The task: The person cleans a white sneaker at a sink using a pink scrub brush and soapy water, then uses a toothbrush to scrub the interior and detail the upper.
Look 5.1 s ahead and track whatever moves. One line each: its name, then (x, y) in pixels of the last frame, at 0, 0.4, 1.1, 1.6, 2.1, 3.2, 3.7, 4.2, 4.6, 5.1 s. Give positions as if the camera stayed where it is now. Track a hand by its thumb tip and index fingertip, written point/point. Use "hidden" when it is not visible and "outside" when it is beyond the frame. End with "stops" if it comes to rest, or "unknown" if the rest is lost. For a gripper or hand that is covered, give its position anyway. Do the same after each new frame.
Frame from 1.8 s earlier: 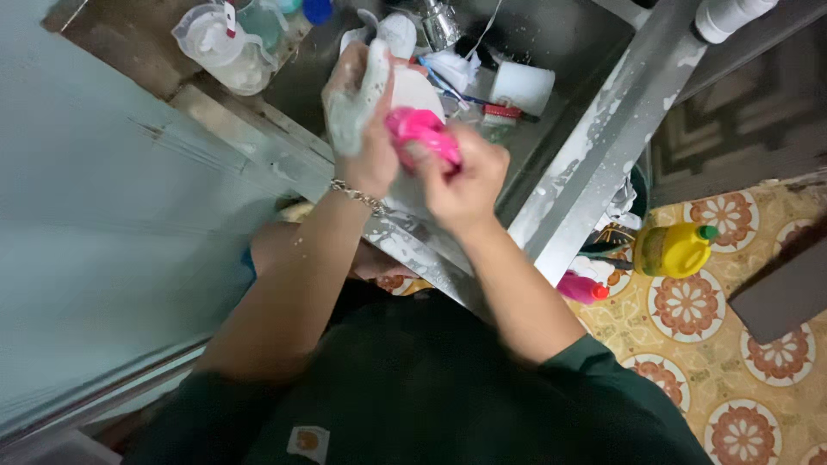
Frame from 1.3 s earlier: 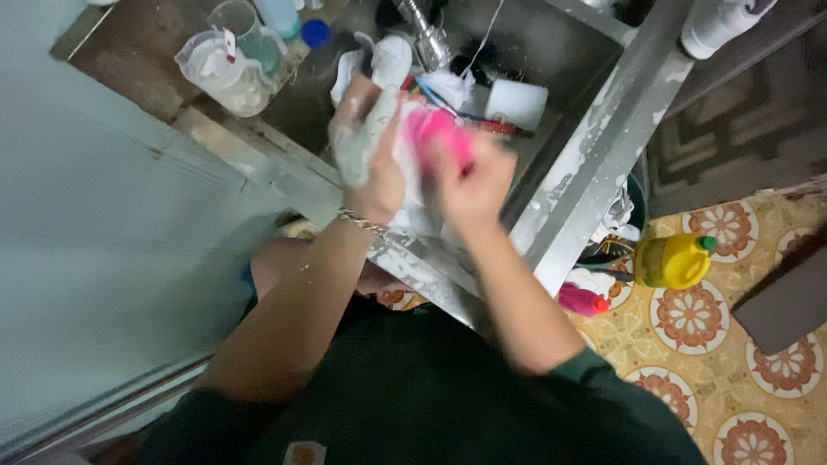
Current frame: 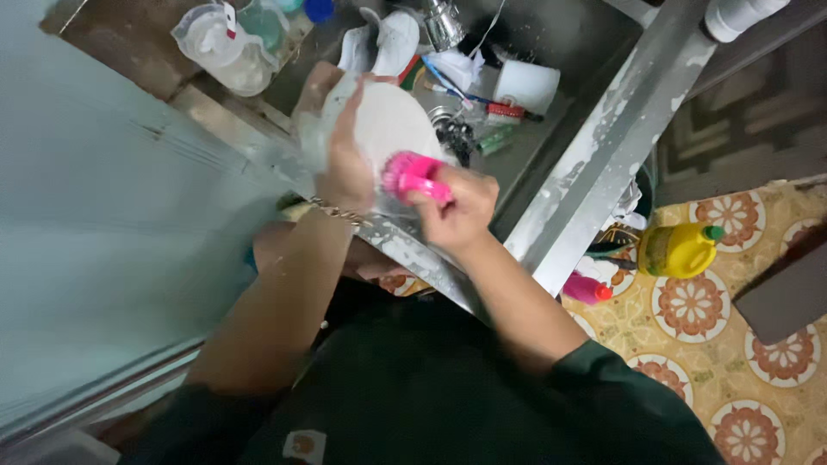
white sneaker: (392, 139) (382, 152) (377, 156) (388, 208) (470, 209) (355, 184) (361, 191) (391, 199) (362, 174) (353, 168)
pink scrub brush: (415, 177) (449, 178) (456, 190) (481, 125) stops
blue toothbrush with pink head: (442, 79) (442, 79) (442, 79) (442, 79) (442, 79) (442, 79) (430, 91) (370, 58) outside outside
left hand: (354, 101)/(362, 98) (340, 105)/(352, 83) (316, 112)/(335, 95) (493, 232)/(480, 206) (389, 200)/(379, 204) (359, 199)/(320, 219) (356, 161)/(327, 200) (379, 209)/(370, 242) (360, 184)/(373, 179) (353, 173)/(357, 199)
right hand: (429, 174)/(437, 193) (444, 175)/(444, 193) (453, 181)/(451, 191) (425, 234)/(427, 165) (457, 252)/(469, 251) (466, 140)/(473, 134) (437, 124)/(441, 112) (374, 95)/(377, 70) outside outside

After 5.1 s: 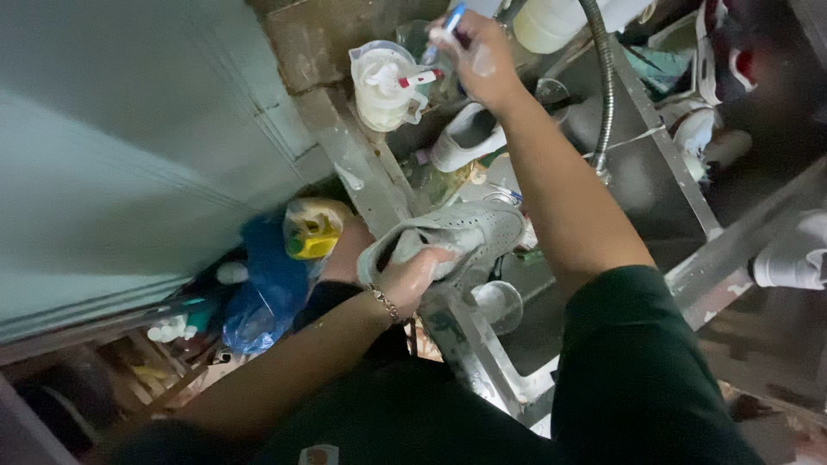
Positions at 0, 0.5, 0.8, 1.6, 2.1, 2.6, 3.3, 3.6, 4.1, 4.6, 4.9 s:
white sneaker: (446, 243) (448, 249) (476, 301) (480, 293) (477, 293) (471, 291) (472, 291) (481, 300) (484, 301) (470, 287) (462, 280)
blue toothbrush with pink head: (448, 26) (564, 166) (526, 326) (513, 356) (533, 352) (516, 359) (530, 357) (523, 353) (516, 346) (547, 346) (543, 340)
left hand: (455, 257)/(427, 264) (465, 254)/(458, 249) (469, 314)/(466, 299) (444, 337)/(452, 312) (440, 341)/(453, 310) (428, 338)/(445, 304) (423, 335)/(441, 303) (450, 342)/(471, 301) (456, 354)/(481, 308) (421, 338)/(434, 310) (397, 329)/(400, 312)
right hand: (436, 35)/(431, 38) (591, 192)/(585, 180) (532, 350)/(541, 332) (496, 347)/(505, 351) (511, 346)/(516, 351) (508, 347)/(509, 350) (515, 342)/(514, 346) (512, 342)/(515, 345) (510, 347)/(510, 349) (522, 344)/(520, 347) (519, 340)/(521, 345)

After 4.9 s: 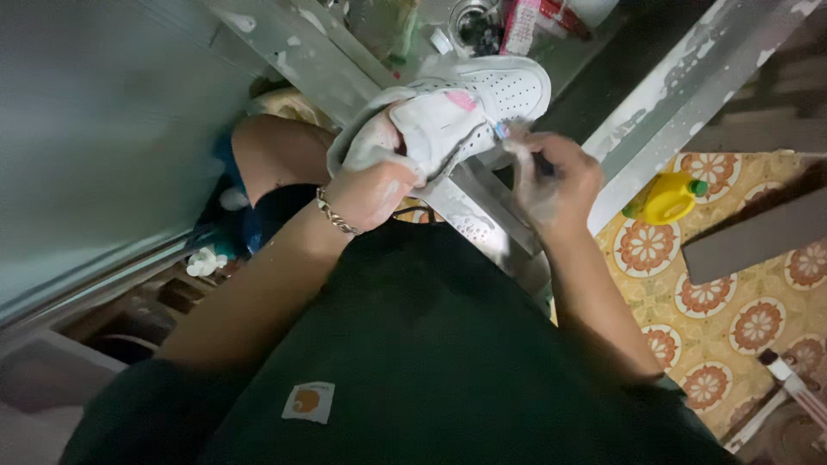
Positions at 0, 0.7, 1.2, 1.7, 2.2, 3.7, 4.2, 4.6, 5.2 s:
blue toothbrush with pink head: (500, 129) (451, 147) (494, 124) (487, 134) (478, 162) (522, 135) (492, 151) (511, 146) (528, 127)
left hand: (388, 195)/(386, 177) (435, 160)/(444, 124) (430, 177)/(441, 110) (429, 188)/(440, 99) (421, 155)/(443, 112) (430, 128)/(452, 103) (431, 124)/(457, 103) (439, 112)/(456, 99) (435, 112)/(449, 109)
right hand: (497, 152)/(503, 159) (469, 154)/(476, 161) (485, 146)/(491, 153) (479, 151)/(485, 157) (487, 157)/(493, 165) (527, 141)/(528, 141) (523, 140)/(526, 141) (521, 145)/(529, 143) (510, 145)/(516, 152)

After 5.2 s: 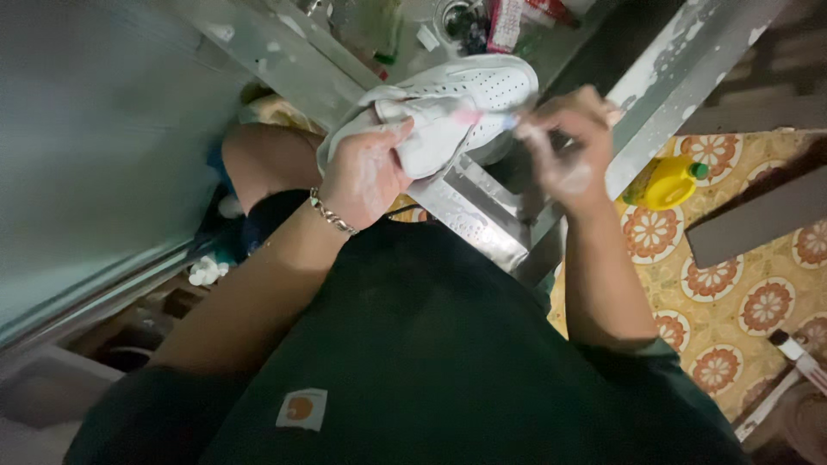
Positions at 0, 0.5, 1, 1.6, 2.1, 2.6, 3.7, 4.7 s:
white sneaker: (430, 121) (428, 117) (435, 111) (432, 104) (435, 146) (404, 96) (431, 83) (400, 87)
blue toothbrush with pink head: (509, 121) (505, 138) (510, 149) (508, 150) (486, 146) outside outside (484, 152)
left hand: (414, 111)/(430, 107) (413, 114)/(430, 105) (412, 114)/(427, 100) (399, 111)/(411, 92) (462, 176)/(453, 142) (457, 150)/(447, 128) (449, 156)/(454, 163) (455, 149)/(452, 141)
right hand: (492, 141)/(499, 147) (527, 136)/(534, 147) (533, 151)/(531, 164) (518, 160)/(518, 168) (514, 148)/(514, 156) (530, 28)/(524, 0) outside (483, 158)/(488, 143)

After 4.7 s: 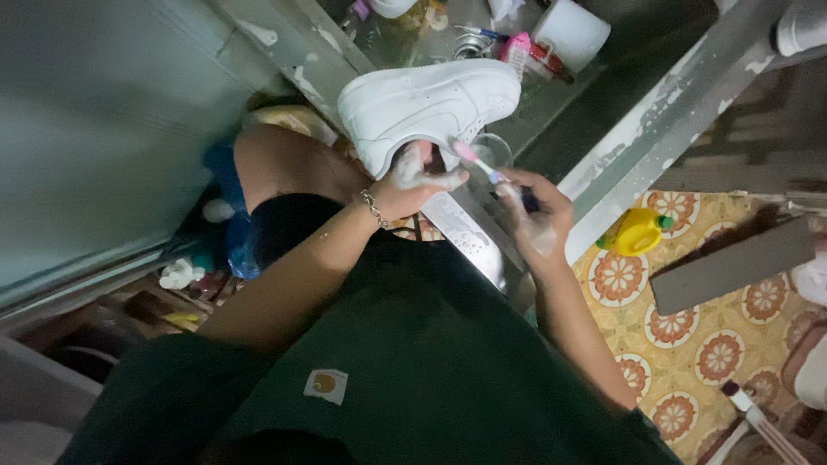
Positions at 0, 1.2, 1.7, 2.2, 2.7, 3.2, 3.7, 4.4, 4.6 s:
white sneaker: (424, 110) (426, 108) (421, 109) (422, 111) (438, 129) (432, 146) (428, 149) (458, 151) (458, 149)
blue toothbrush with pink head: (495, 177) (448, 129) (459, 140) (517, 135) (510, 150) (510, 169) (503, 180) (580, 169) (568, 176)
left hand: (468, 171)/(466, 165) (470, 186)/(460, 151) (463, 187)/(454, 140) (461, 179)/(449, 149) (443, 209)/(437, 161) (437, 220)/(432, 175) (427, 221)/(424, 190) (440, 216)/(431, 175) (415, 212)/(407, 182)
right hand: (494, 183)/(500, 169) (448, 154)/(457, 157) (475, 153)/(479, 153) (510, 157)/(508, 160) (515, 167)/(519, 170) (526, 182)/(527, 184) (524, 186)/(524, 190) (568, 183)/(564, 188) (572, 188)/(567, 194)

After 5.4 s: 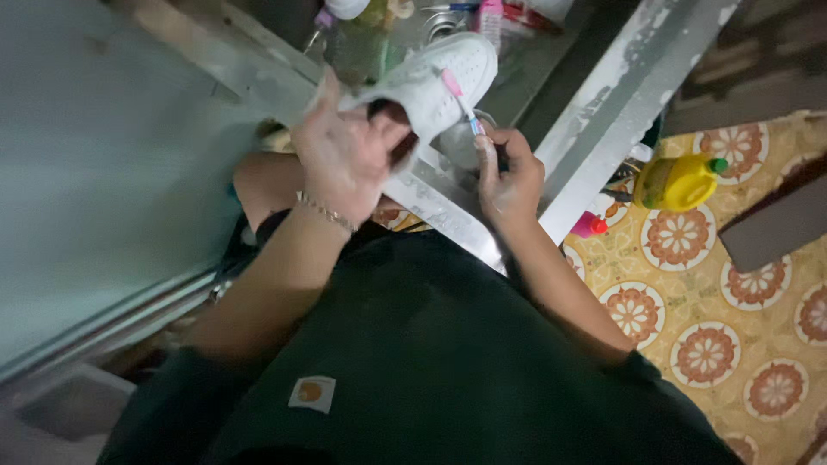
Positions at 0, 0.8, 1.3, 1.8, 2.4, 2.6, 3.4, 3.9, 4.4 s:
white sneaker: (424, 93) (401, 109) (433, 137) (429, 116) (434, 122) (434, 123) (439, 132) (439, 138) (441, 141)
blue toothbrush with pink head: (476, 125) (481, 129) (450, 170) (455, 194) (499, 202) (483, 222) (478, 214) (496, 221) (480, 232)
left hand: (325, 80)/(393, 78) (371, 144)/(378, 126) (384, 204)/(396, 118) (422, 217)/(415, 111) (444, 218)/(410, 129) (447, 211)/(415, 132) (458, 209)/(417, 144) (463, 209)/(423, 146) (465, 206)/(422, 147)
right hand: (483, 142)/(485, 143) (484, 139)/(485, 131) (451, 172)/(460, 178) (472, 187)/(475, 199) (495, 213)/(495, 220) (499, 223)/(501, 228) (488, 228)/(488, 232) (496, 233)/(498, 235) (491, 240)/(491, 241)

